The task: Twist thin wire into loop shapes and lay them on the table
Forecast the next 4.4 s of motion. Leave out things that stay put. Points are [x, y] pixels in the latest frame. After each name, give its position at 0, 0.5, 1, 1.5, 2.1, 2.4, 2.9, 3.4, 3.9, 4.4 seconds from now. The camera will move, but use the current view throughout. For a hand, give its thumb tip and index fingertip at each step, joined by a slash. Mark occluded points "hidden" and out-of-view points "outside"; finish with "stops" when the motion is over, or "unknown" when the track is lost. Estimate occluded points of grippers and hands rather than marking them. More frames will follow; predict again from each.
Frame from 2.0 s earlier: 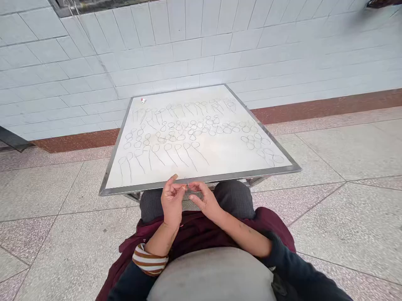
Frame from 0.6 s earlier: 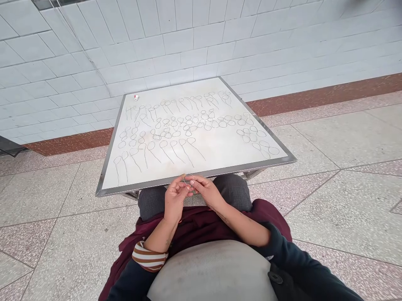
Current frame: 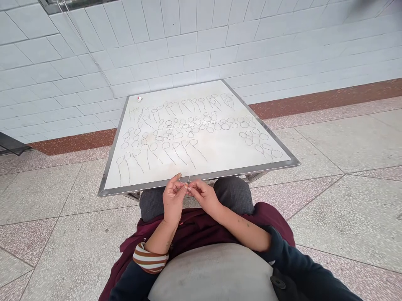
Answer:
thin wire loop: [187, 182] [182, 183] [179, 185] [183, 187] [180, 188] [177, 187] [180, 188] stops
left hand: [187, 185]/[181, 175] [182, 184]/[176, 174] [177, 183]/[171, 175] [183, 186]/[177, 175] [175, 184]/[169, 175] [169, 182]/[162, 173] [174, 183]/[165, 173] [177, 184]/[170, 175] stops
right hand: [189, 189]/[189, 192] [188, 189]/[181, 187] [191, 192]/[183, 190] [189, 195]/[185, 194] [193, 195]/[189, 195] [197, 195]/[193, 197] [192, 194]/[189, 194] [190, 194]/[188, 194] [188, 194]/[185, 197] [187, 198]/[188, 202]

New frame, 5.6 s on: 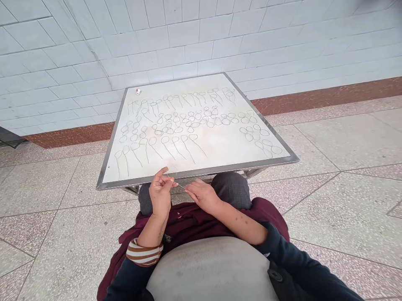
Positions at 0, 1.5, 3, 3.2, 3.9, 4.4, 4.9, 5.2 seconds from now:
thin wire loop: [177, 183] [178, 183] [207, 140] stops
thin wire loop: hidden hidden hidden hidden [248, 136] [232, 137] [204, 169] [201, 177]
left hand: [174, 177]/[167, 169] [172, 176]/[165, 168] [200, 177]/[202, 176] [198, 177]/[200, 175] [194, 174]/[194, 170] [196, 171]/[195, 168] [198, 174]/[190, 161] [193, 178]/[186, 167]
right hand: [187, 191]/[185, 194] [190, 192]/[187, 188] [211, 145]/[209, 147] [212, 143]/[211, 145] [246, 137]/[244, 136] [240, 140]/[237, 142] [208, 171]/[209, 172] [203, 181]/[199, 175]

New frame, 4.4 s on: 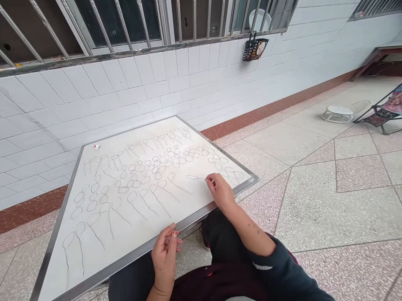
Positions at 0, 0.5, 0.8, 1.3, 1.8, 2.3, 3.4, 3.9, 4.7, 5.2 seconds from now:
thin wire loop: [200, 178] [178, 239] [177, 253] [174, 257] [176, 261] [178, 264] [176, 261] [173, 260] [165, 258] [164, 260]
left hand: [175, 234]/[173, 226] [172, 252]/[160, 232] [166, 264]/[156, 246] [165, 263]/[158, 245] [168, 270]/[160, 246] [176, 271]/[169, 243] [174, 267]/[164, 242] [168, 264]/[166, 244] [153, 264]/[144, 244] [162, 268]/[152, 243]
right hand: [207, 179]/[206, 182] [183, 241]/[185, 240] [180, 260]/[175, 249] [180, 262]/[180, 258] [180, 265]/[182, 262] [186, 258]/[176, 249] [182, 261]/[175, 262] [183, 260]/[176, 263] [178, 262]/[175, 251] [181, 265]/[171, 266]

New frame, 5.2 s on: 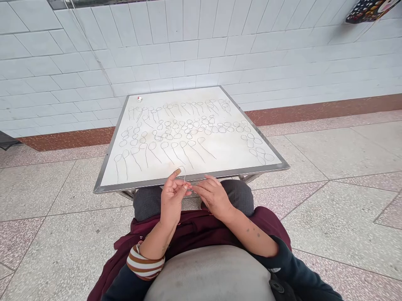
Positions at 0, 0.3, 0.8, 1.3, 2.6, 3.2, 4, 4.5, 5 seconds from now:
left hand: [187, 184]/[180, 171] [185, 184]/[174, 171] [177, 181]/[168, 171] [183, 183]/[171, 170] [184, 183]/[186, 179] [183, 182]/[185, 177] [187, 184]/[183, 174] [184, 185]/[178, 174] [182, 186]/[177, 174]
right hand: [197, 192]/[190, 190] [197, 192]/[191, 189] [198, 193]/[189, 189] [190, 187]/[186, 184] [188, 195]/[187, 196] [190, 195]/[185, 195] [190, 191]/[187, 193] [190, 194]/[185, 192] [193, 195]/[188, 194]

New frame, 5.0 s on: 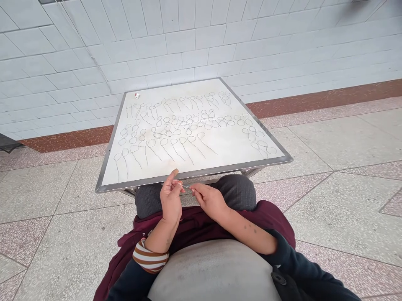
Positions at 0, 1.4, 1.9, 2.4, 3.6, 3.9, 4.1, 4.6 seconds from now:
left hand: [182, 183]/[176, 171] [186, 180]/[177, 168] [186, 181]/[179, 170] [185, 181]/[177, 171] [175, 178]/[161, 165] [177, 179]/[163, 163] [181, 180]/[167, 162] [188, 183]/[169, 163]
right hand: [194, 191]/[189, 190] [192, 190]/[188, 190] [194, 191]/[189, 189] [193, 190]/[189, 190] [201, 191]/[198, 194] [207, 183]/[200, 181] [192, 188]/[189, 189] [193, 188]/[189, 189]

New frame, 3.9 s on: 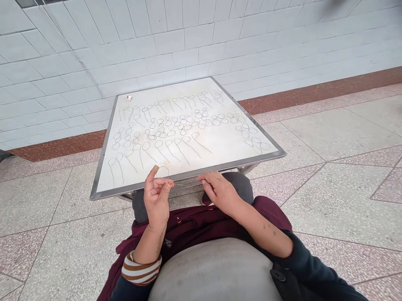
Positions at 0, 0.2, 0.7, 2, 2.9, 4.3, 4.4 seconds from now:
left hand: [171, 182]/[156, 167] [176, 182]/[160, 166] [183, 185]/[163, 166] [173, 181]/[160, 170] [175, 183]/[163, 168] [156, 182]/[140, 171] [159, 182]/[143, 170]
right hand: [203, 183]/[196, 182] [188, 190]/[184, 191] [189, 190]/[185, 191] [188, 196]/[186, 196] [188, 195]/[185, 202] [207, 193]/[204, 197] [209, 188]/[205, 190]

